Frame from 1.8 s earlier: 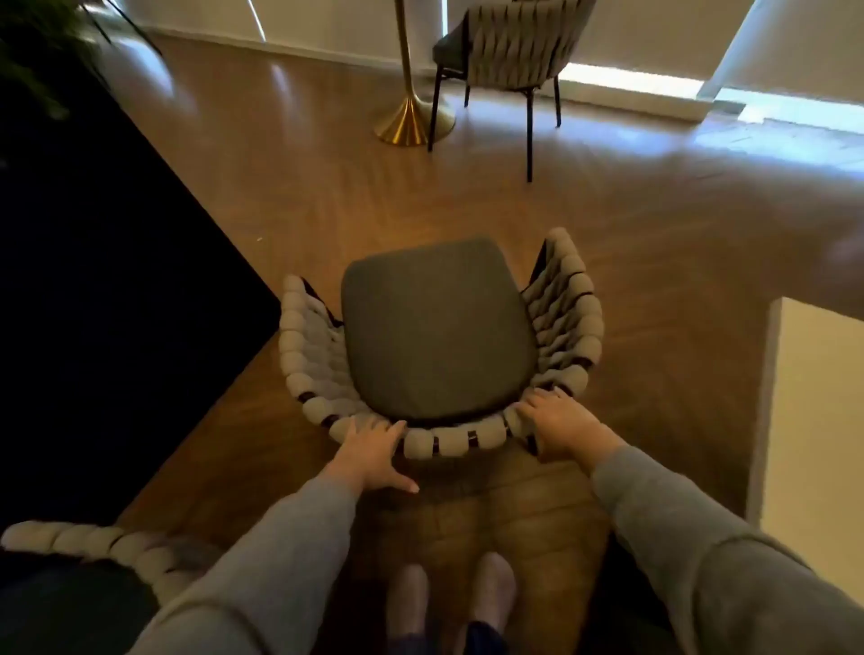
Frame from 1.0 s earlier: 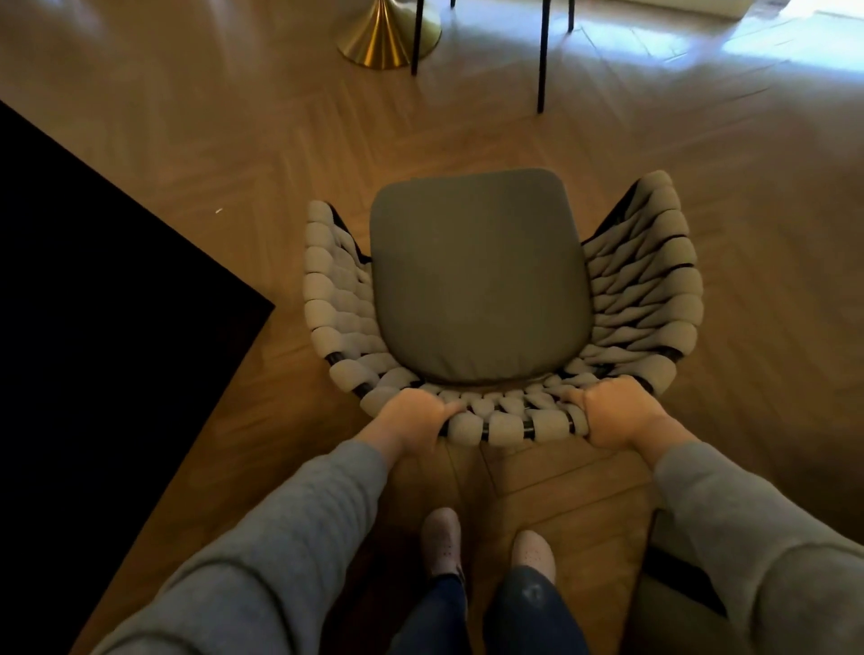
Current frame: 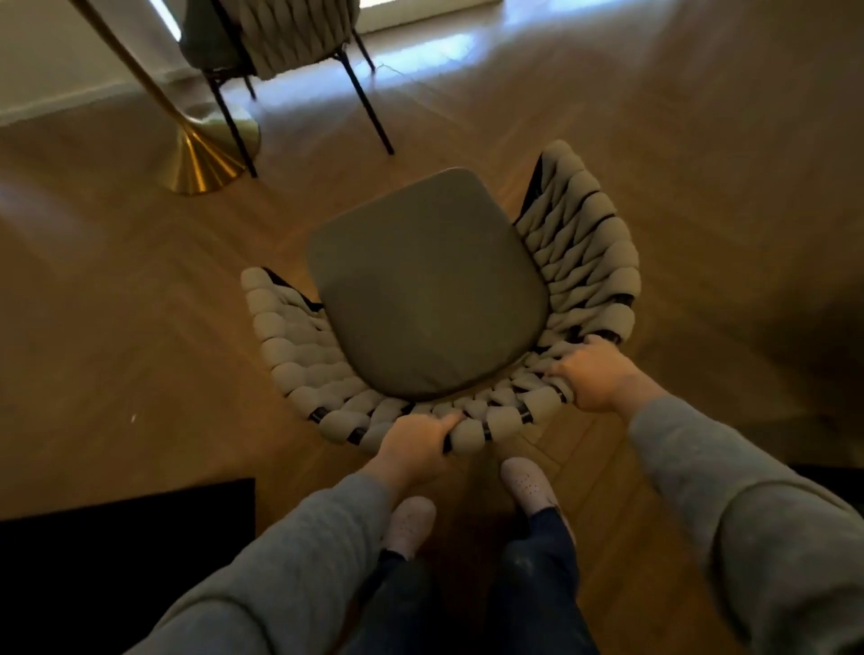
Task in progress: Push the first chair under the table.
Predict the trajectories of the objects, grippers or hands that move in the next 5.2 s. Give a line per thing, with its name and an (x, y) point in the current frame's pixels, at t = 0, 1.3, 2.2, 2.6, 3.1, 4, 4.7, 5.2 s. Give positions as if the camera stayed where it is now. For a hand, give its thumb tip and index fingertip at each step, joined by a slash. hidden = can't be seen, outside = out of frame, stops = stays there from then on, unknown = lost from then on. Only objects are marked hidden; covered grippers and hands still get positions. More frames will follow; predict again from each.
woven chair with grey seat: (435, 294) (490, 588) (671, 624) (723, 616) (735, 622) (792, 653) outside outside
left hand: (455, 443)/(467, 403) outside (480, 604)/(510, 620) (523, 588)/(563, 608) (566, 483)/(575, 422) (599, 519)/(568, 476) (557, 599)/(583, 607) (638, 528)/(650, 542)
right hand: (563, 386)/(542, 373) outside outside outside outside outside outside outside

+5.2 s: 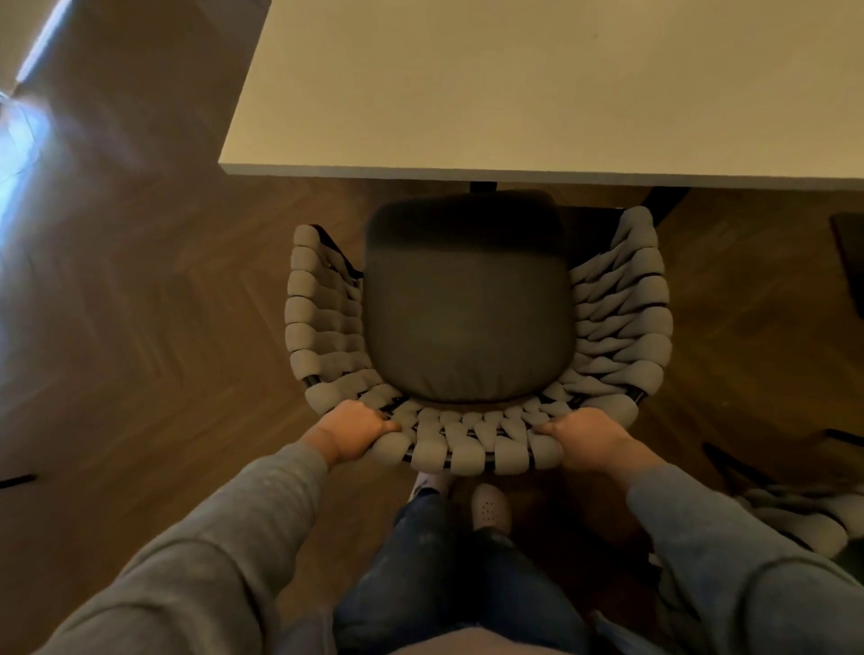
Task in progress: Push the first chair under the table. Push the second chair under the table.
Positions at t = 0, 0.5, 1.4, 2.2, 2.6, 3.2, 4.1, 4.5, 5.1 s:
woven chair with grey seat: (470, 311) (462, 266) (475, 264) stops
woven chair with green seat: (810, 533) (810, 533) (810, 533) outside outside outside outside outside (740, 633)
left hand: (380, 432)/(400, 421) (360, 356)/(383, 348) (520, 386)/(526, 355) (833, 498)/outside (836, 507)/(844, 525) (694, 585)/(702, 593) (465, 598)/(478, 582) (465, 616)/(475, 593) (604, 610)/(615, 604)
right hand: (550, 448)/(527, 427) (514, 380)/(488, 362) (607, 424)/(656, 390) (771, 529)/(856, 583) (778, 533)/(812, 547) (642, 617)/(681, 619) outside outside outside

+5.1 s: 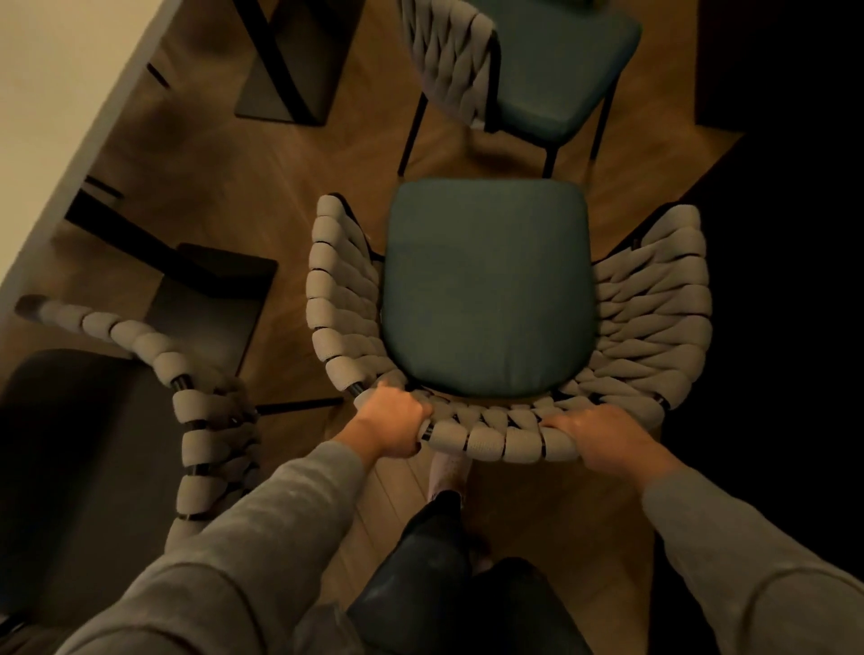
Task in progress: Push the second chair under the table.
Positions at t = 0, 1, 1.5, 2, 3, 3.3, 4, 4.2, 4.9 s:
woven chair with green seat: (489, 300) (491, 339) (437, 287) (382, 243) (320, 209) (297, 209) (239, 222) (239, 223) (196, 195)
left hand: (418, 434)/(420, 419) (515, 511)/(501, 498) (516, 423)/(498, 414) (479, 335)/(463, 300) (414, 213)/(405, 200) (379, 220)/(370, 206) (299, 235)/(293, 228) (294, 235)/(292, 227) (283, 125)/(268, 159)
right hand: (569, 445)/(536, 415) (652, 446)/(607, 437) (605, 319)/(565, 329) (537, 226)/(508, 242) (449, 124)/(426, 146) (411, 125)/(392, 143) (339, 132)/(321, 153) (334, 131)/(317, 150) (337, 66)/(301, 27)

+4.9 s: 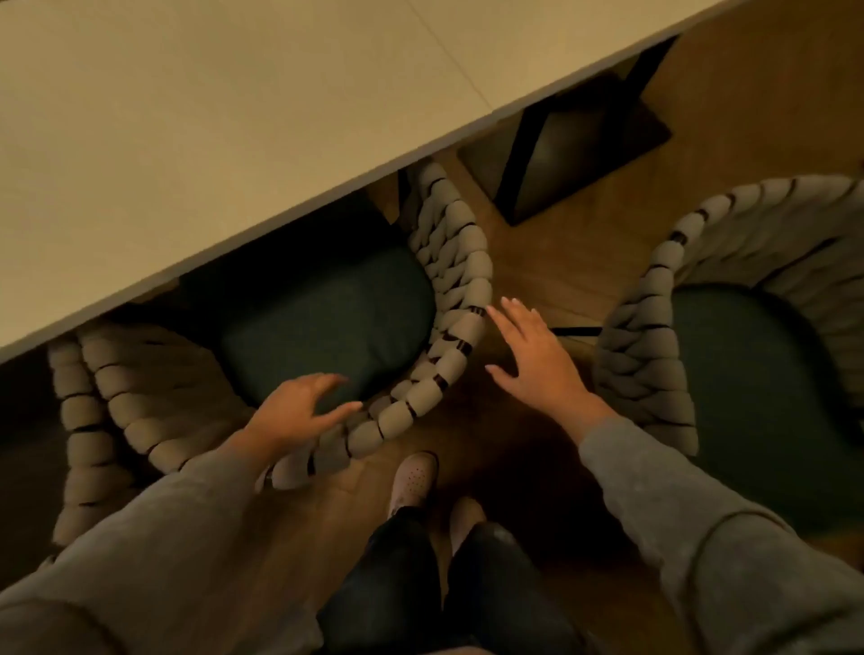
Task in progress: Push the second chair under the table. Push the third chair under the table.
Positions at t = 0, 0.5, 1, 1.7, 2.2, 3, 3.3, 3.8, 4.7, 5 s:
woven chair with green seat: (763, 385) (849, 379) (833, 373) outside outside (854, 550) (800, 633) outside outside outside
left hand: (365, 403)/(345, 380) (571, 340)/(598, 308) (645, 299)/(664, 300) (696, 514)/(703, 504) (671, 397)/(719, 409) (627, 423)/(636, 425) (560, 502)/(575, 495) (556, 565)/(570, 548) (683, 439)/(703, 440) (699, 461)/(715, 459)
right hand: (487, 365)/(491, 303) (647, 359)/(722, 338) (644, 349)/(661, 335) (723, 577)/(715, 543) (692, 498)/(717, 479) (600, 475)/(632, 459) (551, 568)/(577, 534) (566, 640)/(579, 593) (828, 570)/(799, 529) (836, 595)/(809, 558)

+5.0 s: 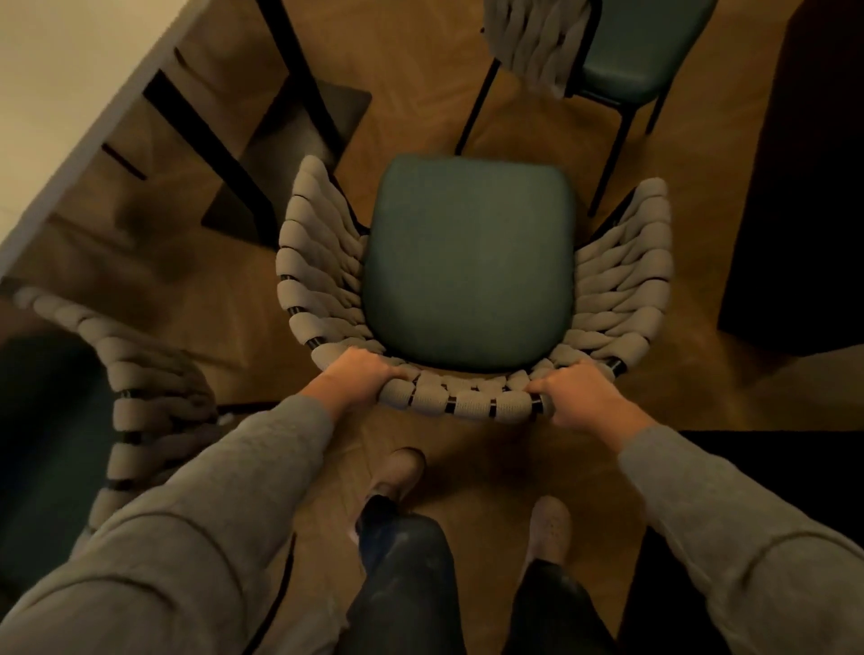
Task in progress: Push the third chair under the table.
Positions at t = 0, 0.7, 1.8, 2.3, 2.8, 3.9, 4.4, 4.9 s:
woven chair with green seat: (468, 274) (453, 338) (325, 248) (318, 223) (309, 192) (270, 159) (267, 158) (245, 133)
left hand: (390, 383)/(413, 368) (470, 524)/(476, 486) (375, 330)/(376, 308) (376, 282)/(372, 259) (390, 209)/(382, 196) (334, 158)/(328, 147) (338, 153)/(329, 149) (359, 103)/(336, 112)
right hand: (547, 409)/(525, 391) (609, 459)/(579, 447) (452, 227)/(433, 240) (437, 173)/(424, 188) (426, 108)/(411, 126) (373, 76)/(359, 94) (368, 74)/(356, 91) (383, 62)/(341, 31)

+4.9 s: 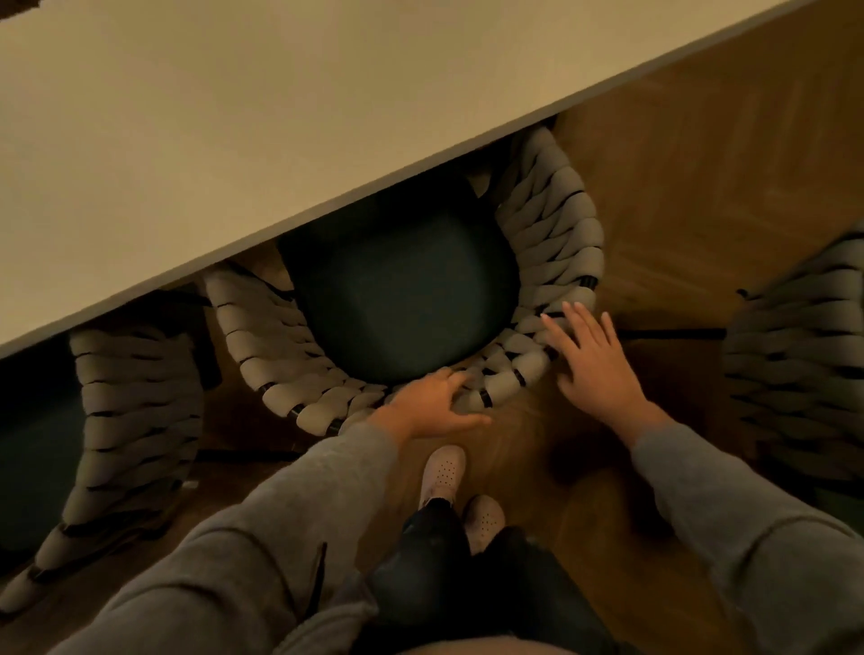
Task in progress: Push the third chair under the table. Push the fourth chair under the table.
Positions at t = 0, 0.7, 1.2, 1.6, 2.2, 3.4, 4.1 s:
woven chair with green seat: (810, 378) (810, 378) outside outside outside (849, 546) (732, 529)
left hand: (488, 418)/(471, 371) (742, 353)/(775, 310) (836, 296)/(854, 299) (814, 334)/(828, 335) (814, 592)/(821, 581) (758, 458)/(769, 458) (604, 602)/(629, 589)
right hand: (562, 370)/(545, 309) (830, 389)/outside (813, 355)/(832, 351) (815, 389)/(821, 385) outside/(840, 624) (732, 558)/(757, 542) outside

